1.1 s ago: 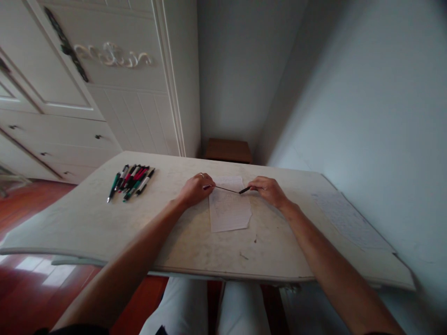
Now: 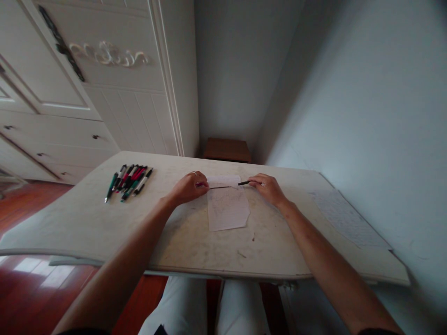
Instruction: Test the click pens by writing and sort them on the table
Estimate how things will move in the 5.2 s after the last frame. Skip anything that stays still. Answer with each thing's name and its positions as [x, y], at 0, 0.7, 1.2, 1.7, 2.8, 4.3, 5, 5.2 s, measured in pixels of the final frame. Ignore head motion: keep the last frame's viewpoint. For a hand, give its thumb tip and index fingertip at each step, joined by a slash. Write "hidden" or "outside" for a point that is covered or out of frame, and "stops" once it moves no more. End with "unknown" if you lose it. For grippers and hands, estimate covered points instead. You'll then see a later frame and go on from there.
black pen grip section: [244, 183] [230, 187] [233, 187] [232, 187] [227, 188] stops
left hand: [206, 188]/[208, 189] [229, 197]/[229, 187] [229, 195]/[230, 190] [227, 190]/[224, 194] [222, 181]/[216, 194] [226, 189]/[222, 195] [223, 183]/[219, 194] [223, 184]/[219, 194]
right hand: [250, 182]/[245, 182] [240, 182]/[238, 188] [242, 177]/[245, 192] [240, 180]/[242, 194] [233, 192]/[233, 199] [237, 185]/[241, 199] [235, 187]/[234, 185] [237, 184]/[237, 194]

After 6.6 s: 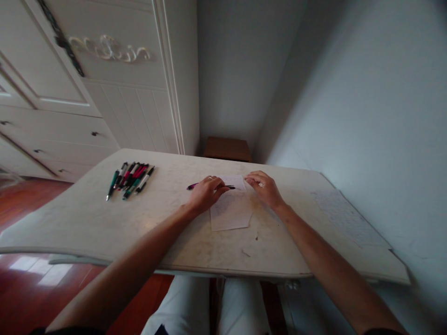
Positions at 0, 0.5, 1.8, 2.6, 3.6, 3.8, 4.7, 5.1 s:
pink pen barrel: [192, 186] [192, 186] [199, 183] [198, 169] [210, 181] [191, 184] stops
left hand: [228, 188]/[223, 190] [226, 194]/[225, 190] [201, 183]/[202, 178] [200, 173]/[200, 167] [216, 181]/[217, 180] [222, 182]/[223, 183] [213, 186]/[215, 187] [212, 187]/[217, 185]
right hand: [247, 179]/[243, 180] [245, 186]/[242, 186] [249, 177]/[254, 189] [247, 180]/[246, 186] [244, 183]/[243, 188] stops

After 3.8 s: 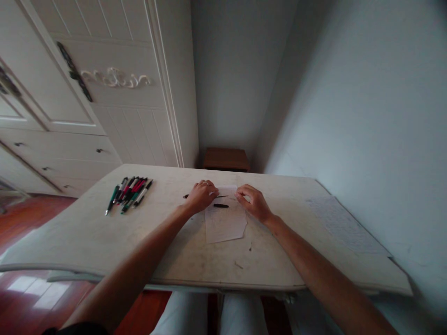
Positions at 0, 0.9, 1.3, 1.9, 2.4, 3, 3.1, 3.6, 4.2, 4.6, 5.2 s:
thin ink refill: [222, 196] [217, 196] [216, 196] [216, 196] [219, 193] [224, 196] [225, 194] [235, 183] [231, 184] stops
left hand: [217, 193]/[218, 193] [208, 197]/[210, 198] [207, 198]/[212, 196] [206, 199]/[210, 198] [210, 198]/[213, 197] [220, 200]/[227, 197] [220, 197]/[226, 193] [219, 187]/[216, 186] stops
right hand: [236, 194]/[236, 198] [236, 195]/[236, 200] [235, 196]/[236, 201] [235, 196]/[236, 202] [236, 194]/[235, 192] [231, 198]/[232, 195] [234, 194]/[235, 192] [248, 181]/[248, 182] [243, 185]/[244, 184] [242, 186]/[243, 185] [240, 189]/[241, 189]

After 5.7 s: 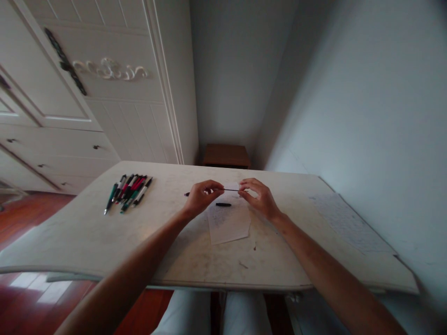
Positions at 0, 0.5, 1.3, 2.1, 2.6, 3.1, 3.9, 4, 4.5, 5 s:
pink pen barrel: [187, 195] [193, 190] [203, 183] [208, 191] [212, 194] [216, 196] [217, 195] stops
left hand: [223, 190]/[222, 189] [219, 194]/[220, 181] [207, 185]/[206, 186] [214, 193]/[214, 192] [218, 196]/[219, 195] [221, 199]/[222, 199] [222, 197]/[224, 196] [221, 195]/[223, 195] stops
right hand: [239, 192]/[240, 192] [240, 191]/[240, 192] [242, 188]/[243, 188] [241, 190]/[240, 192] [237, 194]/[236, 196] [236, 195]/[236, 197] [235, 196]/[235, 184] [236, 197]/[238, 179] [236, 199]/[233, 195] [235, 200]/[233, 199]

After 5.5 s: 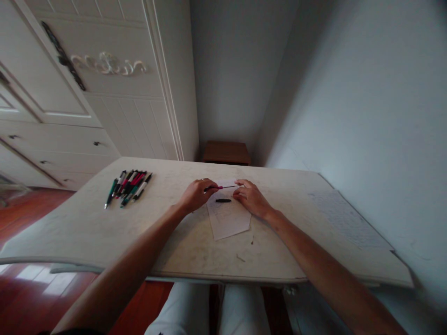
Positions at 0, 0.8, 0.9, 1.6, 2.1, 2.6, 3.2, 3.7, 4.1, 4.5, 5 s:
black pen grip section: [223, 200] [223, 200] [223, 200] [223, 200] [223, 200] [223, 200] [223, 200] [236, 185] [237, 182] [236, 184] [232, 188]
right hand: [234, 195]/[233, 196] [241, 187]/[237, 184] [242, 186]/[238, 183] [239, 188]/[236, 185] [235, 192]/[233, 188] [237, 189]/[236, 180] [233, 197]/[233, 194] [241, 187]/[240, 186] [244, 183]/[243, 183] [243, 184]/[242, 184] [238, 189]/[237, 188]

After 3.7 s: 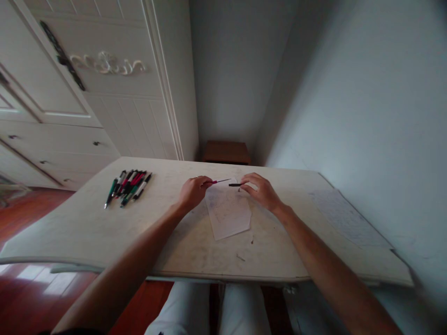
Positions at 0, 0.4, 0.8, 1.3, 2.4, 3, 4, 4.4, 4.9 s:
pink pen barrel: [210, 182] [209, 184] [210, 186] [215, 189] [217, 190] [223, 185] stops
left hand: [212, 183]/[215, 184] [210, 184]/[213, 186] [211, 185]/[215, 187] [218, 190]/[221, 190] [224, 196]/[225, 184] [222, 190]/[220, 185] [220, 186]/[219, 188] [218, 182]/[217, 190] [219, 184]/[218, 184]

